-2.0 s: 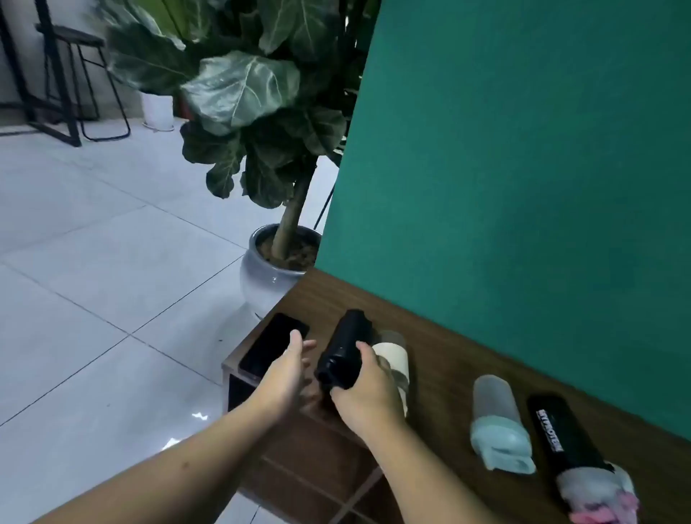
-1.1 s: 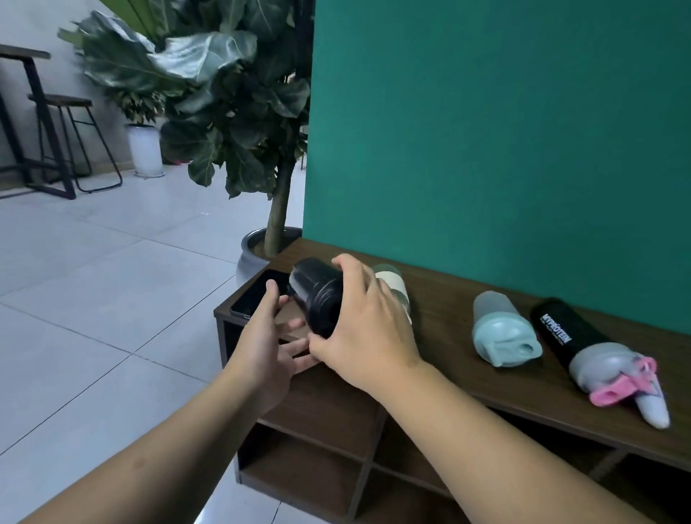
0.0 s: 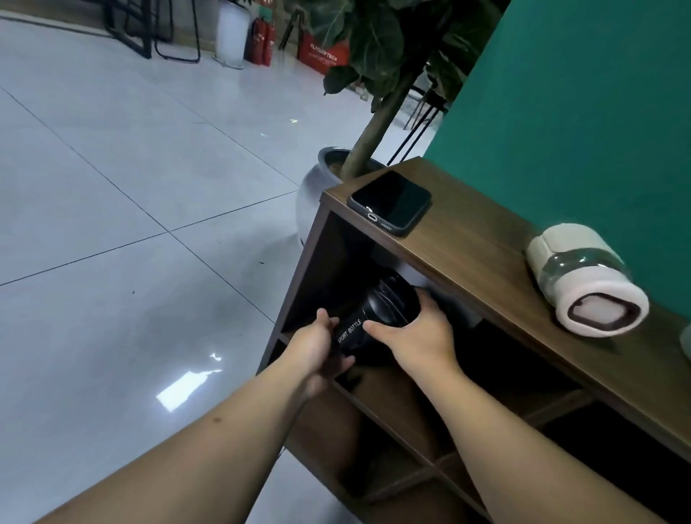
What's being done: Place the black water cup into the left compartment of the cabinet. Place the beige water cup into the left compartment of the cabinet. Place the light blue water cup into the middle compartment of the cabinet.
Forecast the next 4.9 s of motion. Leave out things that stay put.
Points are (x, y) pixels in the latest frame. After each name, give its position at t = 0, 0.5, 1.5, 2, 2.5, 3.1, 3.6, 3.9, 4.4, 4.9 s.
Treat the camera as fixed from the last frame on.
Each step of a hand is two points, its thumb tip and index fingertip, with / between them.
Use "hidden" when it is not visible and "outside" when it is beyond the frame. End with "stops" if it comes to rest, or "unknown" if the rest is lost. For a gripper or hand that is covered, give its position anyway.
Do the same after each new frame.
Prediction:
black sport bottle: (375, 313) (367, 300) (364, 307) stops
beige-sleeved glass bottle: (583, 278) (583, 278) (571, 261) (590, 242) (426, 394) (414, 363) (420, 348) (424, 344) (425, 351) (425, 351)
light blue shaker cup: (686, 341) (686, 341) (686, 341) (686, 341) (686, 341) (686, 341) (686, 341) (686, 341) outside outside
left hand: (325, 309)/(344, 321) (313, 296)/(342, 308) (506, 274)/(537, 309) (499, 248)/(492, 263) (386, 368)/(406, 384) (366, 353)/(389, 367) (375, 332)/(406, 357) (403, 354)/(421, 382) outside outside
right hand: (363, 327)/(393, 299) (364, 306)/(385, 283) (559, 286)/(629, 264) (650, 261)/outside (438, 421)/(489, 363) (406, 347)/(457, 343) (412, 327)/(446, 336) (414, 376)/(443, 345) outside outside

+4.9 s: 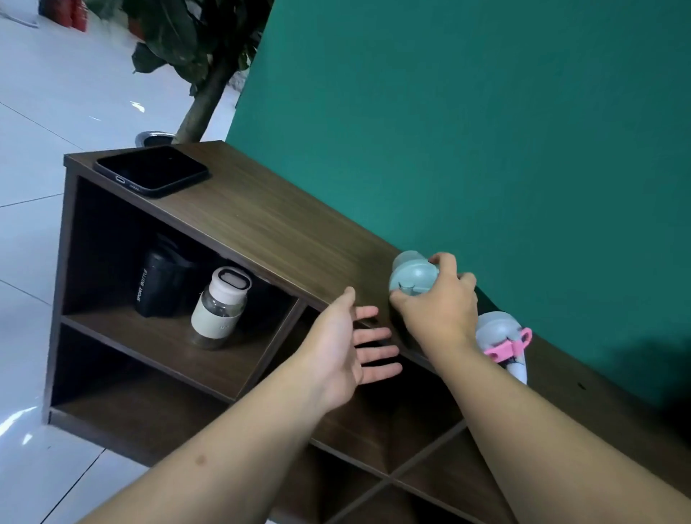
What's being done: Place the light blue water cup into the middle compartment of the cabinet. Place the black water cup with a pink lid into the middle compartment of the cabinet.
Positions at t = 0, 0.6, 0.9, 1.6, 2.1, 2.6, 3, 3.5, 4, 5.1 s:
light blue shaker cup: (413, 277) (368, 412) (343, 405) (327, 355) stops
black shaker with pink lid: (497, 330) (497, 330) (497, 330) (497, 330) (497, 330) (497, 330) (474, 312) (511, 319) (422, 473) (380, 379)
left hand: (354, 292)/(382, 316) (345, 398)/(352, 403) (321, 393)/(328, 404) (305, 353)/(320, 357) (310, 358)/(322, 365) (439, 347)/(462, 370) (433, 317)/(454, 339) (427, 321)/(438, 352) (392, 440)/(399, 456) (361, 395)/(363, 381)
right hand: (392, 293)/(426, 266) (371, 409)/(407, 375) (325, 433)/(364, 374) (308, 351)/(334, 355) (322, 350)/(356, 351) (495, 361)/(546, 337) (455, 344)/(494, 303) (515, 351)/(556, 307) outside/(461, 423) (365, 372)/(397, 367)

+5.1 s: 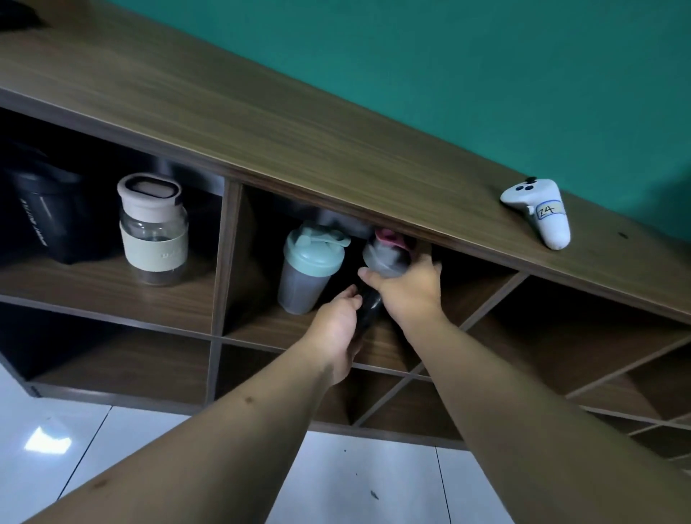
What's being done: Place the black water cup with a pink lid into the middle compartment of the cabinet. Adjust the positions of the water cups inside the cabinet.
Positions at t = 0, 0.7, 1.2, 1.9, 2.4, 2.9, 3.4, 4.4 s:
left hand: (359, 297)/(361, 282) (372, 303)/(372, 285) (369, 297)/(371, 279) (383, 302)/(377, 274) (370, 303)/(392, 284) (309, 305)/(312, 304) (300, 313)/(290, 268) (83, 266)/(128, 284)
right hand: (358, 270)/(398, 258) (368, 325)/(398, 276) (373, 326)/(399, 288) (369, 312)/(401, 278) (359, 324)/(397, 285) (342, 331)/(346, 310) (301, 328)/(317, 273) (128, 319)/(156, 275)

